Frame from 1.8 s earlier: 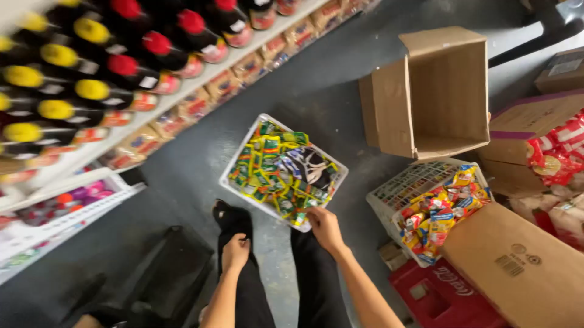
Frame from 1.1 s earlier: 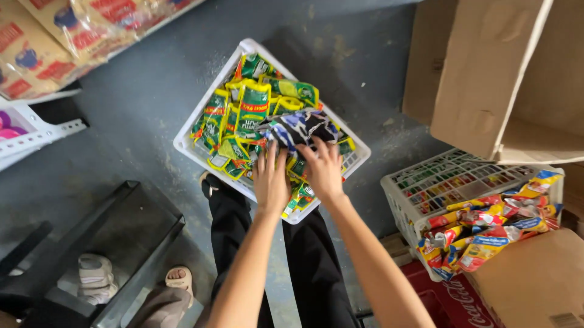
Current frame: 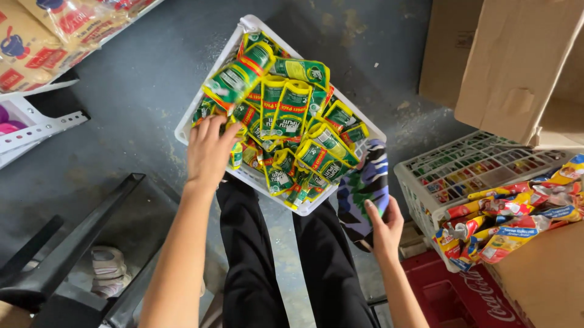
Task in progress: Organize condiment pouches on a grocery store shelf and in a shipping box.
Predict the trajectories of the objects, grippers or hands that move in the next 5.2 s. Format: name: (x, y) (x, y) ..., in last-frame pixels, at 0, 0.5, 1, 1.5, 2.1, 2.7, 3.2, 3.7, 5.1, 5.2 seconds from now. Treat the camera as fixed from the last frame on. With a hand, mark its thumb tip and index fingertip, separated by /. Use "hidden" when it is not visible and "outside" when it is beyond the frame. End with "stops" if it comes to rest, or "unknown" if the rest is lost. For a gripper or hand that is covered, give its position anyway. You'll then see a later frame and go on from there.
purple, green and black patterned cloth: (363, 193) (369, 194) (340, 150) (282, 160) (326, 139) (287, 175) (316, 156) (305, 164) (240, 157) (247, 150)
left hand: (237, 142)/(239, 125) (239, 145)/(246, 134) (264, 166)/(259, 170) (256, 182)/(261, 183) (265, 193)/(271, 205) (261, 196)/(265, 190) (260, 193)/(266, 203) (269, 194)/(273, 196) (237, 69)/(226, 53) (251, 59)/(223, 46)
right hand: (369, 203)/(374, 194) (377, 204)/(381, 200) (337, 183)/(343, 165) (281, 198)/(282, 177) (317, 156)/(333, 133) (291, 206)/(293, 187) (313, 179)/(326, 166) (301, 195)/(311, 177) (271, 166)/(267, 144) (271, 165)/(271, 142)

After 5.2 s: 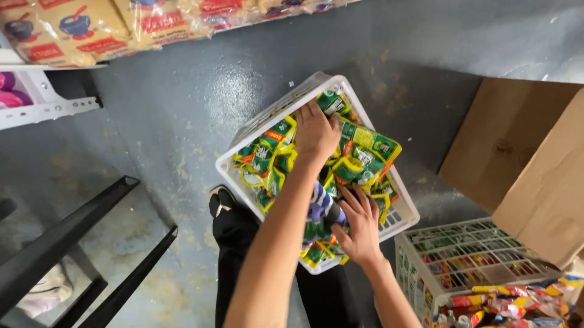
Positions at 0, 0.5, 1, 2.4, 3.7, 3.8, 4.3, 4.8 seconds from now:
purple, green and black patterned cloth: (321, 211) (326, 233) (338, 245) (335, 218) (348, 209) (354, 217) (333, 203) (333, 203)
open cardboard shipping box: (529, 164) (529, 164) (529, 164) (529, 164) (529, 164) (542, 197) (569, 199) (534, 187)
green and yellow condiment pouch: (369, 139) (380, 165) (394, 130) (394, 130) (394, 130) (394, 130) (394, 130) (385, 128)
left hand: (333, 115)/(309, 95) (352, 156)/(345, 145) (350, 191)/(349, 179) (319, 120)/(328, 102) (374, 197)/(393, 187) (389, 206)/(406, 197) (419, 221)/(436, 202) (382, 192)/(393, 169)
right hand: (333, 229)/(335, 204) (336, 240)/(341, 220) (338, 250)/(344, 229) (373, 221)/(375, 202) (556, 244)/outside (557, 240)/outside (510, 262)/(531, 251) (398, 129)/(394, 118)

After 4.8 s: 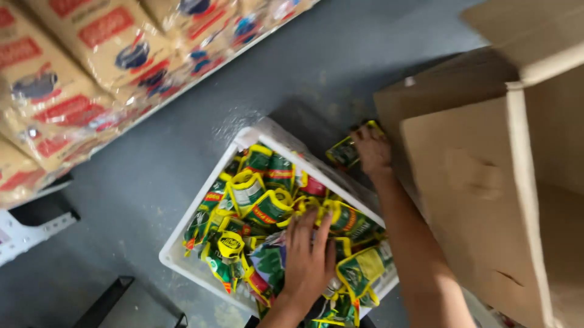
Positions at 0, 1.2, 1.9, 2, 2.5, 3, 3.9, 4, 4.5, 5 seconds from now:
purple, green and black patterned cloth: (270, 262) (270, 262) (270, 262) (270, 262) (270, 262) (272, 279) (194, 301) (194, 301) (202, 272) (231, 325)
open cardboard shipping box: (506, 182) (506, 182) outside (573, 170) outside (549, 262) stops
green and yellow condiment pouch: (352, 146) outside (500, 246) (465, 238) (429, 193) (421, 260) stops
red and yellow condiment pouch: (258, 284) (258, 284) (258, 284) (258, 284) (258, 284) hidden hidden hidden (286, 262) (249, 239)
left hand: (332, 241)/(327, 213) outside/(389, 306) (500, 259)/(455, 223) (475, 273)/(429, 246) (456, 289)/(412, 253) (260, 282)/(254, 279) (153, 312)/(154, 296) (166, 302)/(152, 291) (260, 263)/(260, 263) (222, 259)/(211, 241)
right hand: (364, 143)/(355, 133) outside (534, 252)/(506, 234) (491, 243)/(471, 234) (450, 208)/(442, 195) (318, 223)/(303, 196) (334, 263)/(314, 231) (327, 266)/(317, 243) (290, 326)/(296, 313) (293, 203)/(294, 194)

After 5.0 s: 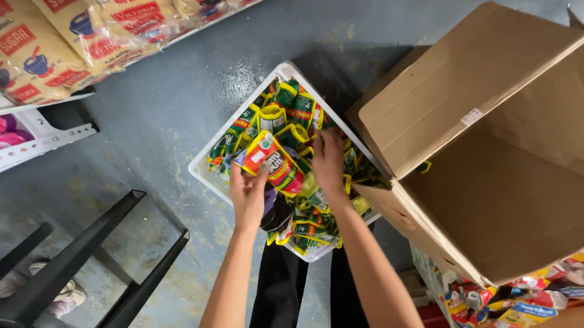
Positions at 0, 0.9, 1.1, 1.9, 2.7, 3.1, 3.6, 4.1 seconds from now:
purple, green and black patterned cloth: (272, 208) (272, 208) (272, 208) (272, 208) (253, 194) (259, 179) stops
red and yellow condiment pouch: (273, 164) (284, 162) (286, 161) (283, 243) (242, 267) (245, 260) (245, 252) (253, 256)
red and yellow condiment pouch: hidden (319, 118) (321, 133) (288, 246) (264, 269) (272, 264) (277, 254) (283, 251)
left hand: (263, 166)/(254, 152) (265, 164)/(270, 155) (264, 165)/(269, 160) (259, 212)/(277, 202) (224, 241)/(246, 240) (223, 233)/(249, 227) (222, 229)/(246, 220) (237, 229)/(259, 231)
right hand: (318, 138)/(319, 130) (317, 125)/(319, 120) (319, 152)/(318, 152) (294, 219)/(287, 202) (275, 180)/(251, 154) (257, 202)/(244, 168) (275, 164)/(251, 162) (257, 180)/(254, 160)

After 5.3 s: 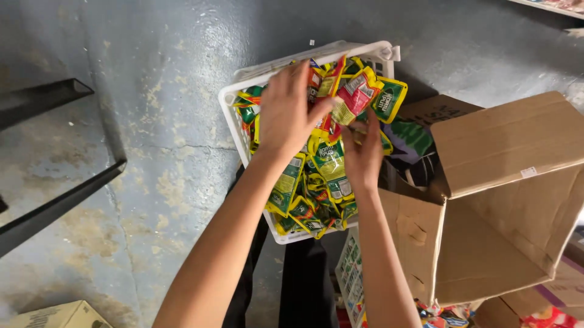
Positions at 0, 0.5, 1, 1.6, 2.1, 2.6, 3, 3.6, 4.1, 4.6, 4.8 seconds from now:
red and yellow condiment pouch: (317, 91) (298, 114) stops
red and yellow condiment pouch: (334, 91) (320, 109) stops
red and yellow condiment pouch: (354, 98) (345, 117) stops
red and yellow condiment pouch: hidden hidden hidden hidden (277, 162) (391, 138) (336, 97) (342, 92) stops
left hand: (332, 104)/(304, 62) (254, 152)/(256, 136) (264, 133)/(260, 131) (261, 128)/(265, 129) (284, 209)/(279, 193) (261, 209)/(232, 195) (299, 248)/(296, 229) (310, 215)/(300, 197) (304, 165)/(271, 149) (289, 165)/(280, 156) (277, 166)/(246, 145)
right hand: (344, 130)/(367, 106) (311, 179)/(309, 168) (294, 159)/(291, 147) (297, 167)/(292, 156) (307, 224)/(315, 185) (368, 176)/(390, 153) (315, 175)/(319, 137) (347, 181)/(366, 153) (350, 164)/(359, 140) (341, 168)/(356, 141) (339, 169)/(354, 141)

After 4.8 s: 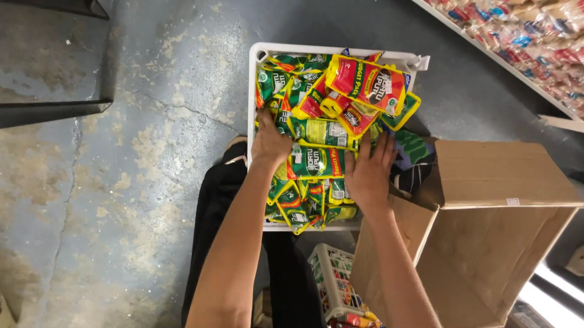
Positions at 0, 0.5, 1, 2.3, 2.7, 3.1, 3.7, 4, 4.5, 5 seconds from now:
red and yellow condiment pouch: (312, 100) (312, 100) (312, 100) (312, 100) (312, 100) (324, 115) (346, 141) (417, 208) (503, 252) (407, 195)
red and yellow condiment pouch: (334, 104) (334, 104) (334, 104) (334, 104) (344, 105) (356, 106) (377, 107) (447, 187) (507, 252) (413, 195)
red and yellow condiment pouch: (358, 118) (358, 118) (358, 118) (358, 118) (358, 123) (359, 129) (360, 139) (436, 219) (506, 258) (403, 202)
red and yellow condiment pouch: (367, 84) (367, 84) (367, 84) (367, 84) (367, 84) (366, 100) (386, 117) (462, 188) (511, 248) (420, 196)
red and yellow condiment pouch: hidden hidden hidden (270, 129) (296, 131) (298, 135) (309, 126) (447, 173) (564, 272) (432, 190)
left hand: (284, 139)/(259, 110) (275, 148)/(270, 125) (273, 116)/(273, 107) (253, 161)/(257, 154) (265, 162)/(271, 145) (271, 169)/(273, 155) (267, 158)/(273, 144) (388, 207)/(410, 192) (546, 285)/(540, 274) (433, 175)/(431, 170)
right hand: (347, 154)/(369, 131) (347, 154)/(369, 133) (347, 153)/(369, 131) (348, 157)/(381, 131) (352, 127)/(323, 79) (335, 108)/(321, 96) (379, 152)/(372, 130) (458, 216)/(485, 216) (517, 264)/(530, 259) (420, 201)/(429, 196)

